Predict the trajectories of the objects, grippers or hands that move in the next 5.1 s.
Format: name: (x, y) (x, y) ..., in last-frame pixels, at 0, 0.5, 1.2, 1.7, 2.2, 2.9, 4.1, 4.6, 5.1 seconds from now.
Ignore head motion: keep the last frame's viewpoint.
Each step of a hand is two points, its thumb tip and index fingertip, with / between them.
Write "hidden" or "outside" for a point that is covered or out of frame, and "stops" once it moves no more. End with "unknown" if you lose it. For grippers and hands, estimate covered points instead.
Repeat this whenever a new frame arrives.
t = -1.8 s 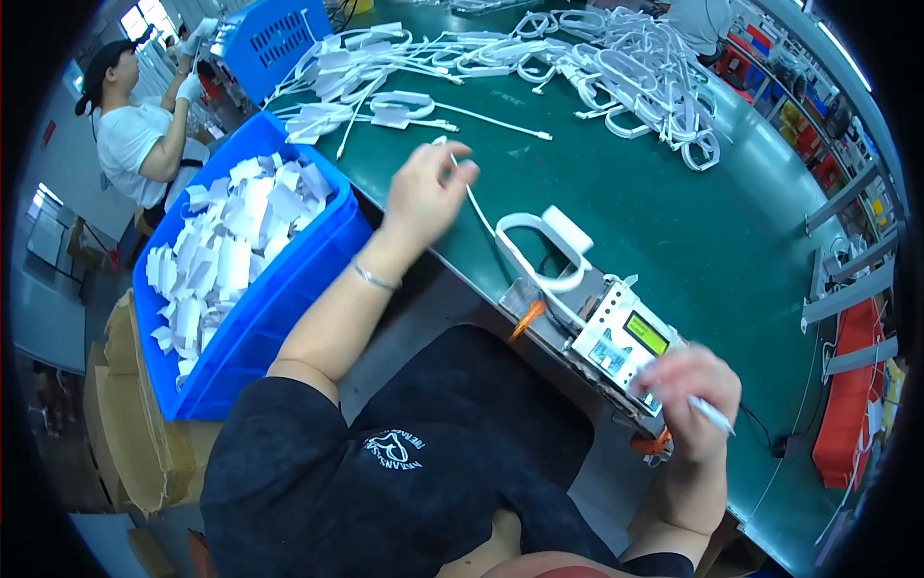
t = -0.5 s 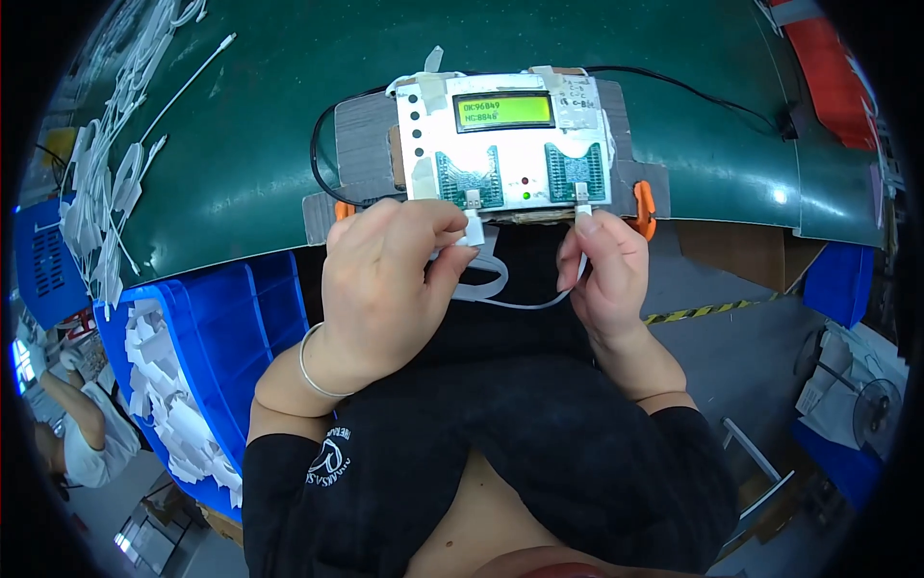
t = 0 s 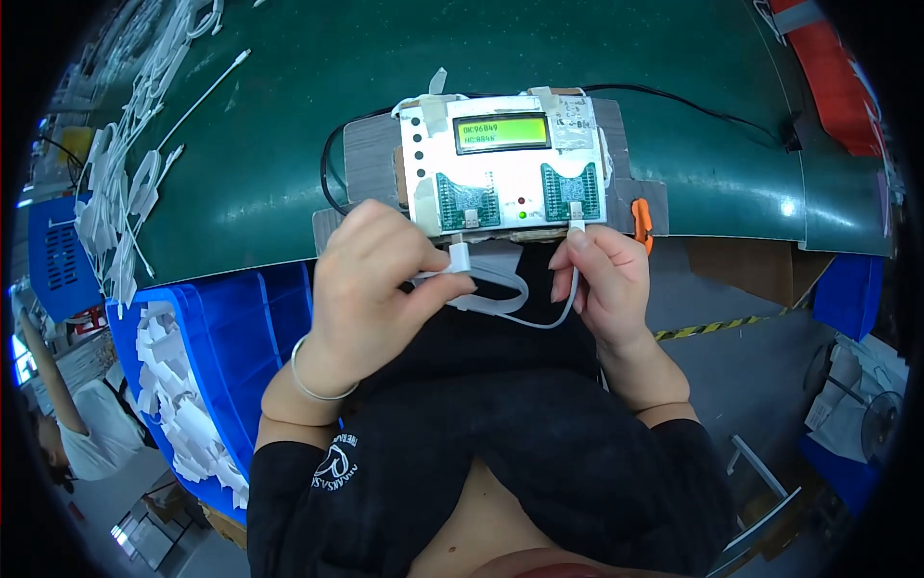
coiled white cable with paper sleeve: (488, 289) (479, 291) (420, 486) outside outside (459, 4) (447, 38) (464, 49) (471, 66)
left hand: (462, 287)/(436, 272) (469, 256)/(453, 251) (82, 407)/(52, 362) outside (390, 0)/outside (395, 23)/(432, 1) (426, 59)/(444, 60) (432, 22)/(434, 15) (446, 32)/(444, 33)
right hand: (579, 233)/(555, 264) (580, 233)/(555, 263) (841, 333)/(809, 302) outside outside outside (492, 33)/(468, 13) (487, 15)/(489, 11) (490, 32)/(490, 30)

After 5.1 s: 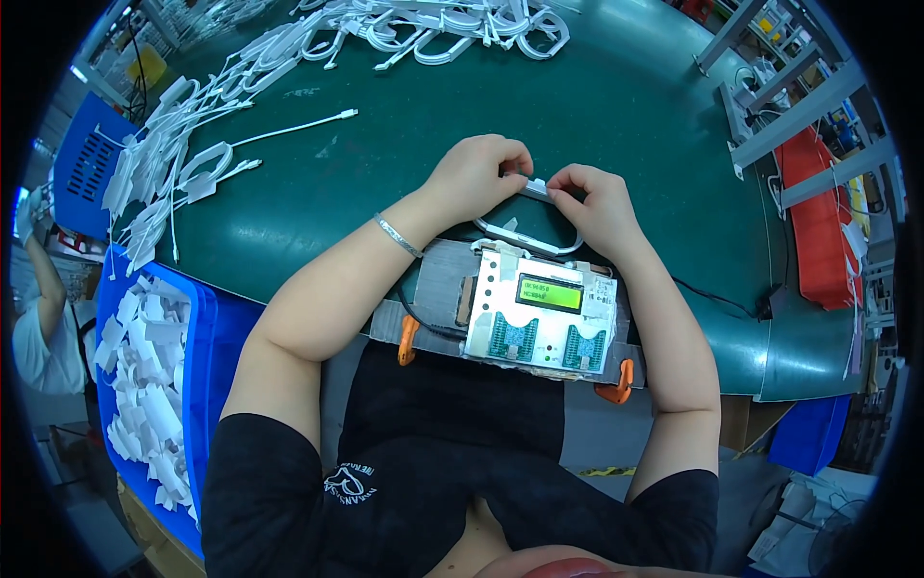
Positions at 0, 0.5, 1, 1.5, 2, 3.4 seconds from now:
left hand: (523, 180)/(520, 179) (503, 182)/(501, 168) (381, 210)/(371, 164) (436, 349)/(444, 334) (452, 344)/(445, 335) (459, 339)/(451, 337)
right hand: (555, 192)/(555, 188) (566, 201)/(559, 185) (553, 203)/(550, 164) (557, 200)/(552, 171) (571, 203)/(563, 173) (571, 205)/(565, 175)

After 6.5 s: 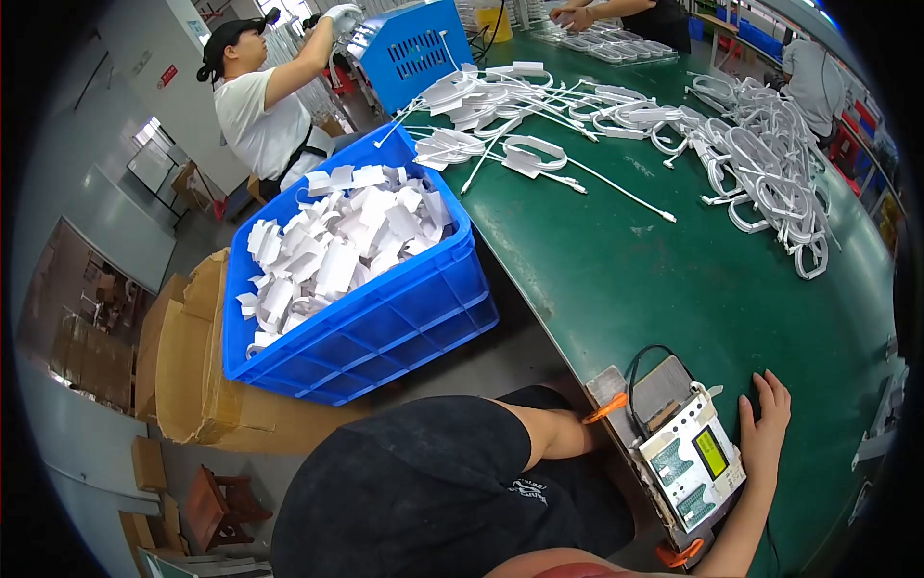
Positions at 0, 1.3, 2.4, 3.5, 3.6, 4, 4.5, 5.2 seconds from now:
coiled white cable with paper sleeve: (533, 156) (533, 156) (599, 374) (566, 476) (565, 476) (568, 469) (582, 482) (663, 353)
left hand: (584, 381)/(588, 378) (580, 239)/(592, 229) (556, 273)/(554, 261) (626, 476)/(630, 469) (630, 475)/(632, 467) (640, 468)/(641, 458) (585, 502)/(602, 488) (657, 345)/(699, 362)
right hand: (750, 403)/(761, 379) (748, 403)/(761, 378) outside (677, 520)/(657, 522) (676, 521)/(655, 521) (674, 520)/(655, 518) (606, 547)/(598, 551) unknown

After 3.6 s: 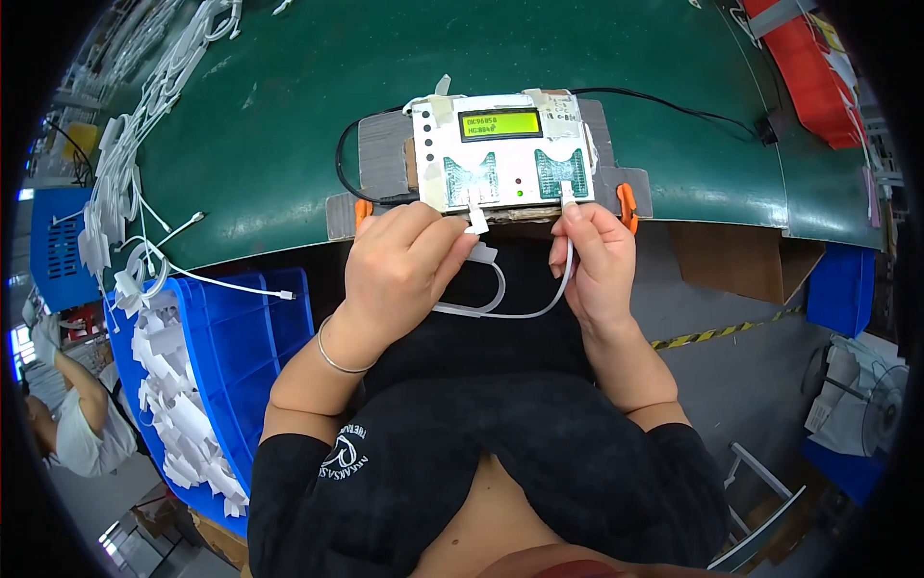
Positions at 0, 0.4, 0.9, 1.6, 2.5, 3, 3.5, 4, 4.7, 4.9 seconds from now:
coiled white cable with paper sleeve: (469, 283) (464, 276) (484, 270) (372, 129) (486, 304) (486, 295) (480, 288) (471, 283) (500, 283) (357, 73)
left hand: (470, 237)/(458, 232) (465, 222)/(446, 219) (468, 307)/(458, 282) (226, 184)/(300, 115) (298, 366)/(309, 317) (464, 269)/(440, 263) (475, 241)/(455, 235) (472, 229)/(450, 219) (262, 409)/(233, 372) (272, 308)/(297, 126)
right hand: (575, 206)/(560, 229) (574, 207)/(556, 226) (550, 305)/(554, 311) (827, 147)/(800, 141) (576, 220)/(568, 247) (575, 210)/(557, 234) (569, 214)/(553, 238) (570, 212)/(552, 233) (740, 295)/(697, 299) (876, 293)/(858, 255)

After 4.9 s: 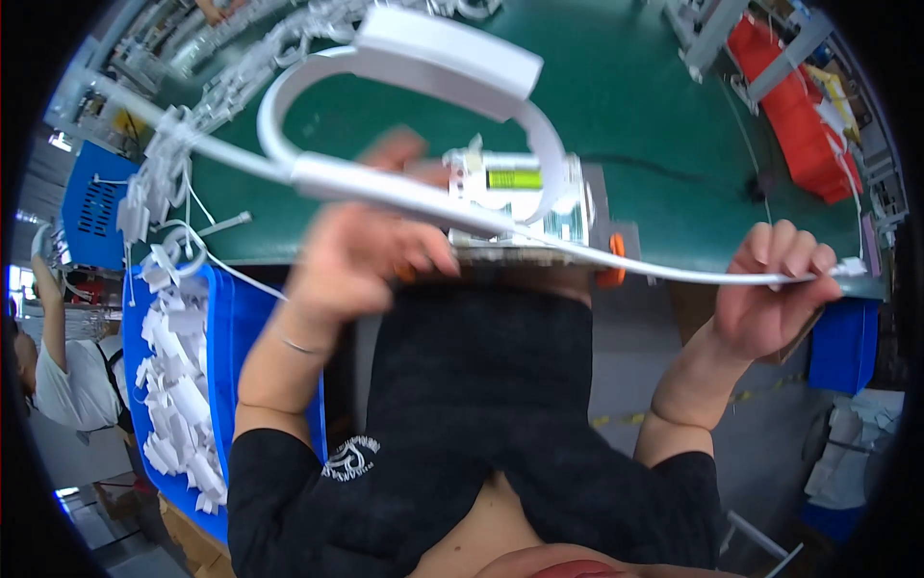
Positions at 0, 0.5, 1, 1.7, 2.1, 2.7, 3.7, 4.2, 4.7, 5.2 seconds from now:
coiled white cable with paper sleeve: (411, 130) (482, 47) (488, 77) (504, 95) (501, 90) (482, 115) (489, 144) (487, 141) hidden hidden
left hand: (335, 278)/(370, 159) (455, 82)/(465, 55) (426, 65)/(437, 64) (485, 122)/(497, 124) (488, 126)/(502, 122) (456, 124)/(461, 130) (472, 123)/(470, 121) (455, 123)/(462, 114) (376, 154)/(364, 121) (204, 236)/(199, 241)
right hand: (831, 294)/(806, 264) (567, 53)/(536, 49) (556, 63)/(530, 65) (562, 68)/(559, 61) (508, 131)/(497, 119) (506, 119)/(498, 101) (503, 117)/(498, 114) (519, 120)/(499, 110) (525, 112)/(513, 79) (532, 117)/(524, 98)

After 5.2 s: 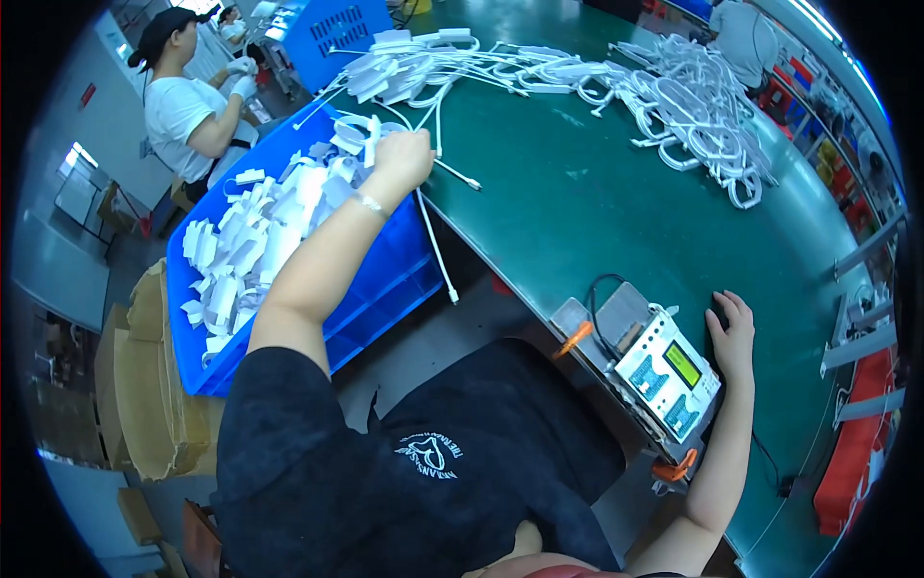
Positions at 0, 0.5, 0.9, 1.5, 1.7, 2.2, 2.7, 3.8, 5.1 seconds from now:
coiled white cable with paper sleeve: (378, 144) (483, 106) (592, 309) (572, 387) (567, 400) (554, 396) (594, 411) (613, 426) (743, 285)
left hand: (427, 154)/(418, 153) (459, 99)/(474, 80) (547, 281)/(564, 274) (528, 222)/(524, 190) (528, 223)/(523, 187) (510, 208)/(511, 178) (577, 348)/(589, 331) (608, 393)/(612, 389) (523, 189)/(554, 100)
right hand: (714, 314)/(721, 296) (567, 445)/(571, 383) (648, 493)/(658, 458) (671, 458)/(641, 464) (663, 438)/(636, 451) (672, 433)/(641, 436) (668, 435)/(638, 437) (664, 437)/(634, 437) (806, 498)/(807, 486)

